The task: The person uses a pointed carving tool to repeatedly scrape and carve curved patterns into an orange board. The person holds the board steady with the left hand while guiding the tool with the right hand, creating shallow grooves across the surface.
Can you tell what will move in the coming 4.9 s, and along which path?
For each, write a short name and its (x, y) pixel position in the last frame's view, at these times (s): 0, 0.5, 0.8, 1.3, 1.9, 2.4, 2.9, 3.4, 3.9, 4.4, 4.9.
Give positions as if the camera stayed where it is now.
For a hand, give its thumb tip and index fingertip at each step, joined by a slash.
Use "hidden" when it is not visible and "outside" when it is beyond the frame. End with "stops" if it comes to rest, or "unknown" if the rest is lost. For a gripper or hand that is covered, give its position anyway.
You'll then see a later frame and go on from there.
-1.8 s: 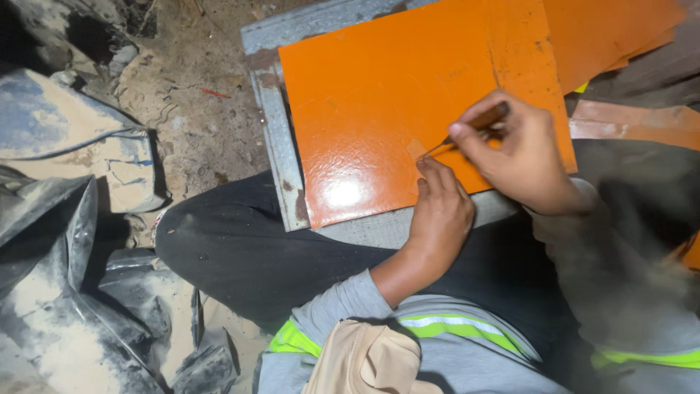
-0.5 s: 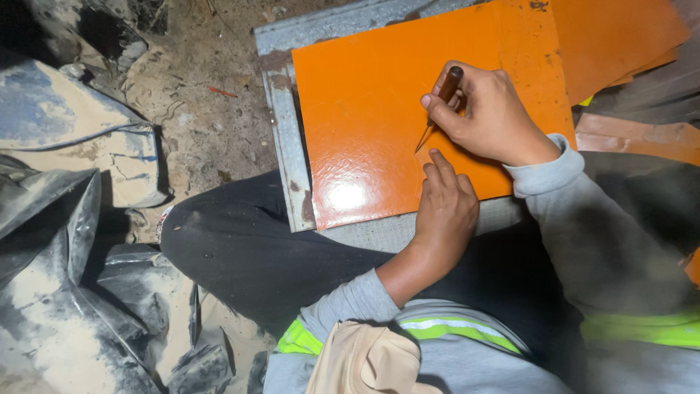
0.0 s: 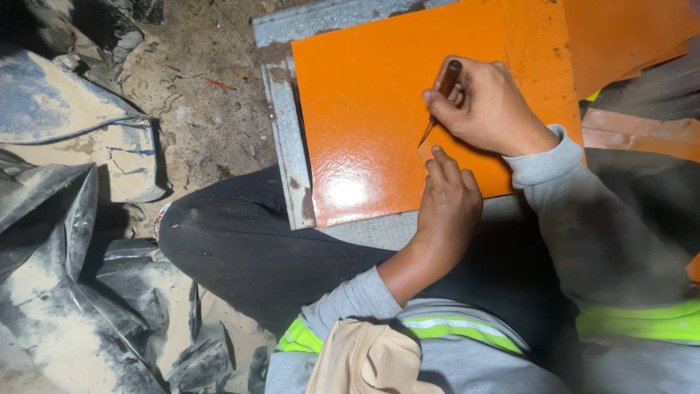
wooden-handled awl: (442, 101) (617, 68) (595, 100) (594, 109) (496, 166) (494, 162) (495, 161) stops
small curved orange template: (429, 156) (410, 170) (369, 174) (428, 180) (458, 163) stops
left hand: (462, 191)/(450, 174) (423, 206)/(423, 185) (377, 208)/(371, 188) (408, 170)/(419, 162) (419, 162)/(435, 145) (414, 165)/(433, 145) (412, 166)/(431, 148) (412, 162)/(428, 144) (412, 165)/(430, 151) (411, 166)/(430, 151) (406, 160)/(425, 140)
right hand: (431, 95)/(448, 95) (609, 71)/(614, 67) (583, 102)/(581, 89) (578, 110)/(573, 103) (474, 205)/(485, 189) (465, 203)/(479, 183) (461, 201)/(477, 168) (461, 203)/(478, 177) (462, 202)/(477, 169) (463, 202)/(478, 174) (465, 202)/(483, 184)

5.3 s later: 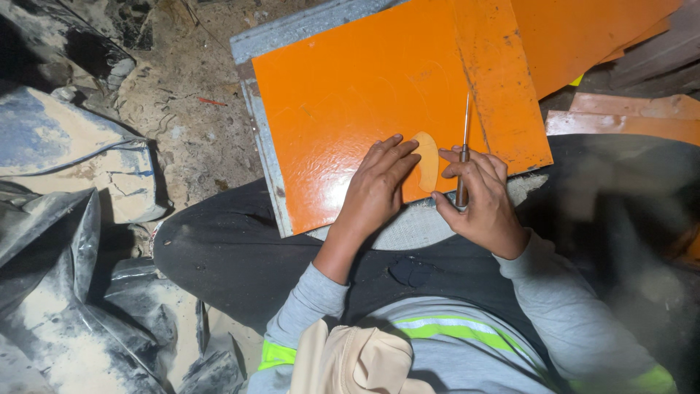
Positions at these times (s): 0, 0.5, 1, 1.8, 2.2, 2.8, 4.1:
wooden-handled awl: (465, 151) (462, 151) (484, 113) (476, 105) (493, 216) (441, 94) (427, 132)
left hand: (398, 175)/(416, 154) (420, 179)/(417, 158) (423, 182)/(422, 162) (425, 182)/(423, 162) (425, 179)/(422, 159) (439, 179)/(427, 161) (464, 185)/(444, 159)
right hand: (437, 194)/(449, 174) (435, 194)/(446, 173) (487, 108)/(483, 105) (474, 94)/(478, 95) (466, 206)/(483, 215) (434, 87)/(437, 92) (415, 128)/(432, 129)

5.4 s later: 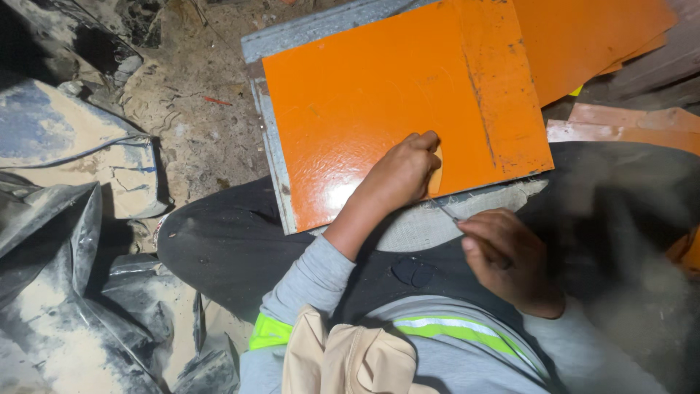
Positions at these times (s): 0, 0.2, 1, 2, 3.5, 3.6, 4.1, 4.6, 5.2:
wooden-handled awl: (470, 233) (463, 233) (589, 142) (490, 161) (463, 168) stops
small curved orange template: (434, 170) (434, 170) (420, 156) (446, 190) (444, 164) stops
glossy orange board: (405, 109) (405, 109) (405, 109) (391, 118) (398, 115) stops
left hand: (428, 177)/(431, 174) (429, 171)/(434, 170) (428, 190)/(429, 173) (436, 176)/(451, 165) (403, 177)/(429, 157) stops
right hand: (466, 239)/(466, 227) (454, 237)/(453, 224) (567, 159)/(569, 139) (475, 179)/(472, 169) (444, 197)/(450, 182) stops

